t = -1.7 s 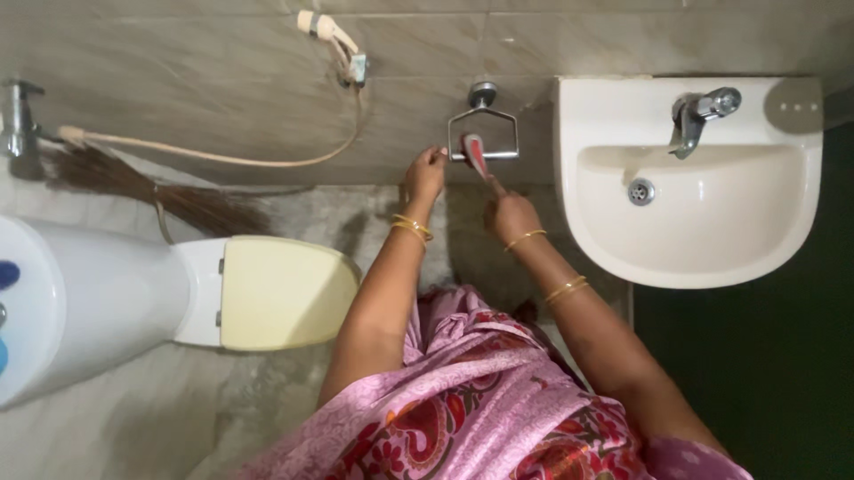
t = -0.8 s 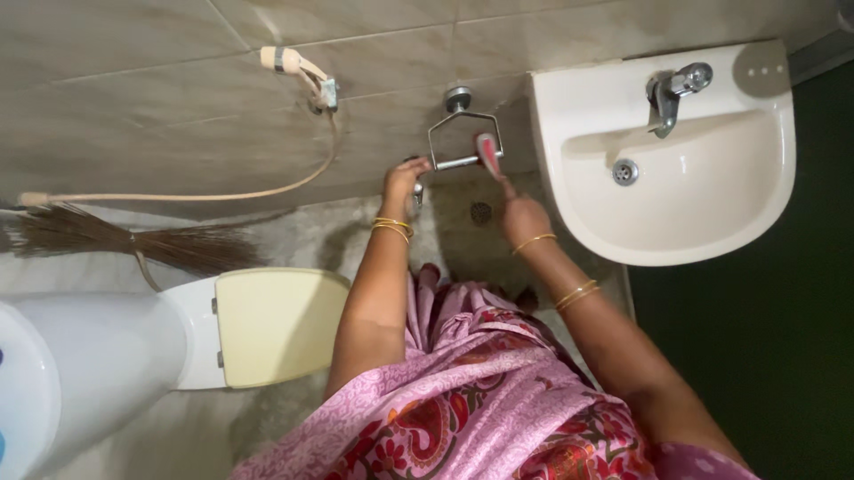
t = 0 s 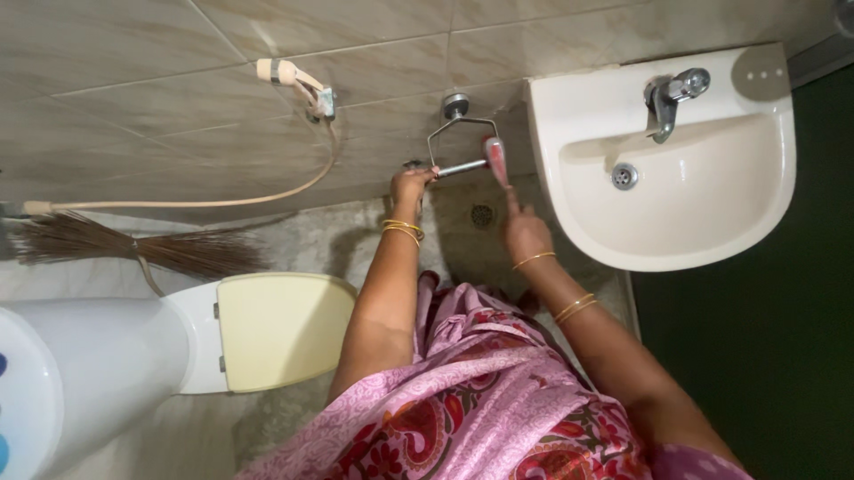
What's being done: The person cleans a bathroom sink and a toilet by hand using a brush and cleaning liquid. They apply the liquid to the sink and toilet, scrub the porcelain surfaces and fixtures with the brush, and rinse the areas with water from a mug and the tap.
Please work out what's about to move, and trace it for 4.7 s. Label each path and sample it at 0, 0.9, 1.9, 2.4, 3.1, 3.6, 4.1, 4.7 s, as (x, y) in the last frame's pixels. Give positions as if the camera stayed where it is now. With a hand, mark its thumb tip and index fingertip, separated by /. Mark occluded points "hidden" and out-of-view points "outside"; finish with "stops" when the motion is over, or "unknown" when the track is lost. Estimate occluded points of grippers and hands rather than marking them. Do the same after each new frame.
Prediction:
red and white scrub brush: (503, 179) (487, 185) (470, 146) (502, 175) (462, 192) (574, 136) (627, 157) (700, 106)
left hand: (438, 168)/(434, 171) (414, 143)/(436, 171) (408, 145)/(438, 164) (410, 145)/(435, 165) (405, 147)/(434, 168) (434, 150)/(428, 155) (589, 169)/(562, 136) (577, 196)/(546, 162)
right hand: (503, 227)/(502, 191) (498, 230)/(497, 194) (500, 185)/(484, 148) (520, 210)/(513, 178) (487, 231)/(480, 196) (584, 179)/(588, 147) (646, 194)/(641, 166) (689, 143)/(691, 118)

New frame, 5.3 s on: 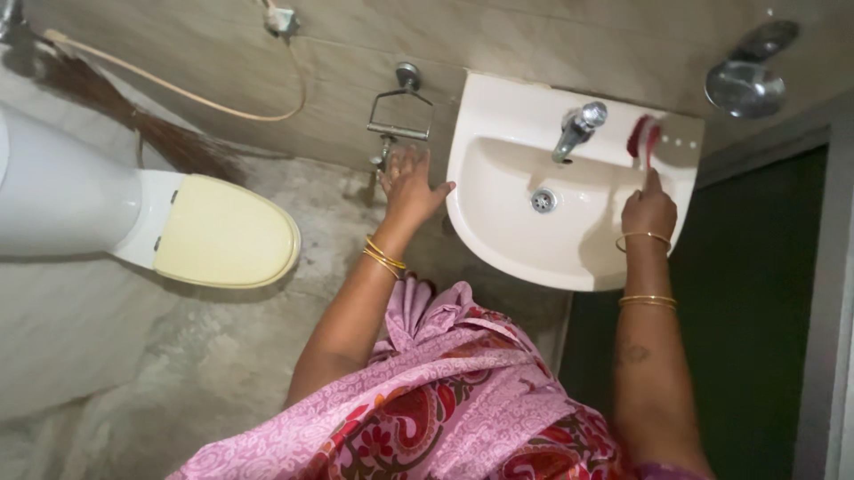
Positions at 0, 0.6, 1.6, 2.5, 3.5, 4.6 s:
red and white scrub brush: (647, 159) (677, 167) (501, 242) (583, 208) (504, 178) (544, 190)
left hand: (453, 189)/(425, 153) (458, 212)/(444, 170) (444, 204)/(440, 202) (450, 201)/(445, 204) stops
right hand: (631, 193)/(644, 168) (661, 206)/(675, 180) (508, 260)/(507, 237) (579, 230)/(582, 221) (542, 210)/(521, 196) (566, 211)/(555, 199)

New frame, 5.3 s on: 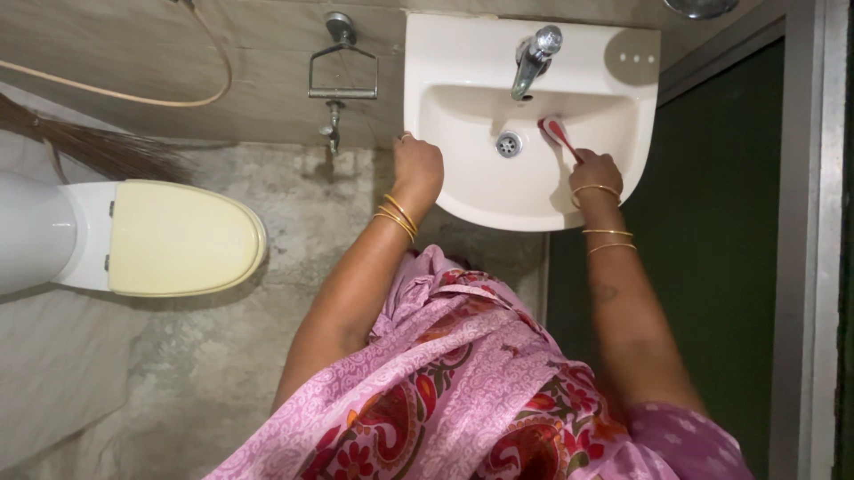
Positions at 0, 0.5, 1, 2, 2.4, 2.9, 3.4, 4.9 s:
red and white scrub brush: (568, 145) (553, 152) (524, 161) (526, 148) (529, 145) (529, 146) (536, 147) (588, 143)
right hand: (572, 165)/(569, 153) (552, 166)/(547, 158) (544, 172)/(538, 164) (548, 159)/(540, 156) (548, 154)/(545, 153) (544, 156)/(540, 154) (550, 157)/(546, 157) (593, 164)/(588, 150)

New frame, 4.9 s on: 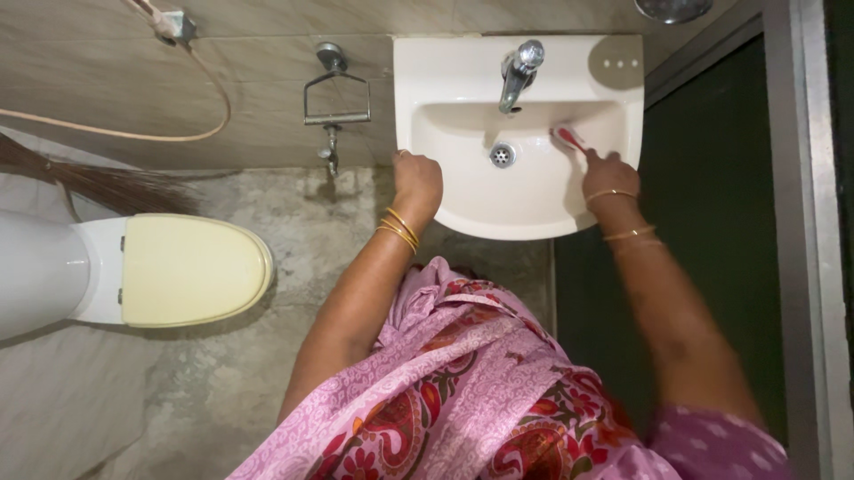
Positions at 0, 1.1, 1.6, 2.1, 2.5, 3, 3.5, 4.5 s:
red and white scrub brush: (580, 148) (477, 220) (456, 213) (456, 214) (581, 235) (623, 220) (610, 228) (650, 96)
right hand: (587, 169)/(582, 154) (503, 247)/(495, 224) (489, 251)/(472, 220) (488, 252)/(474, 223) (586, 270)/(584, 243) (619, 255)/(622, 231) (616, 262)/(617, 234) (645, 124)/(650, 99)

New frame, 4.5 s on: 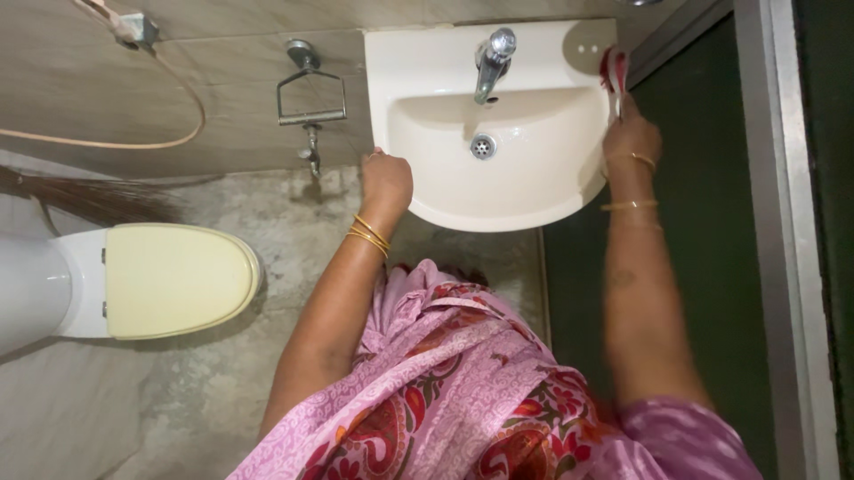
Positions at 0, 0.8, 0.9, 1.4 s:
red and white scrub brush: (619, 91) (564, 198) (582, 183) (510, 208)
right hand: (616, 119)/(620, 94) (595, 198)/(576, 188) (593, 181)/(591, 176) (550, 214)/(532, 200)

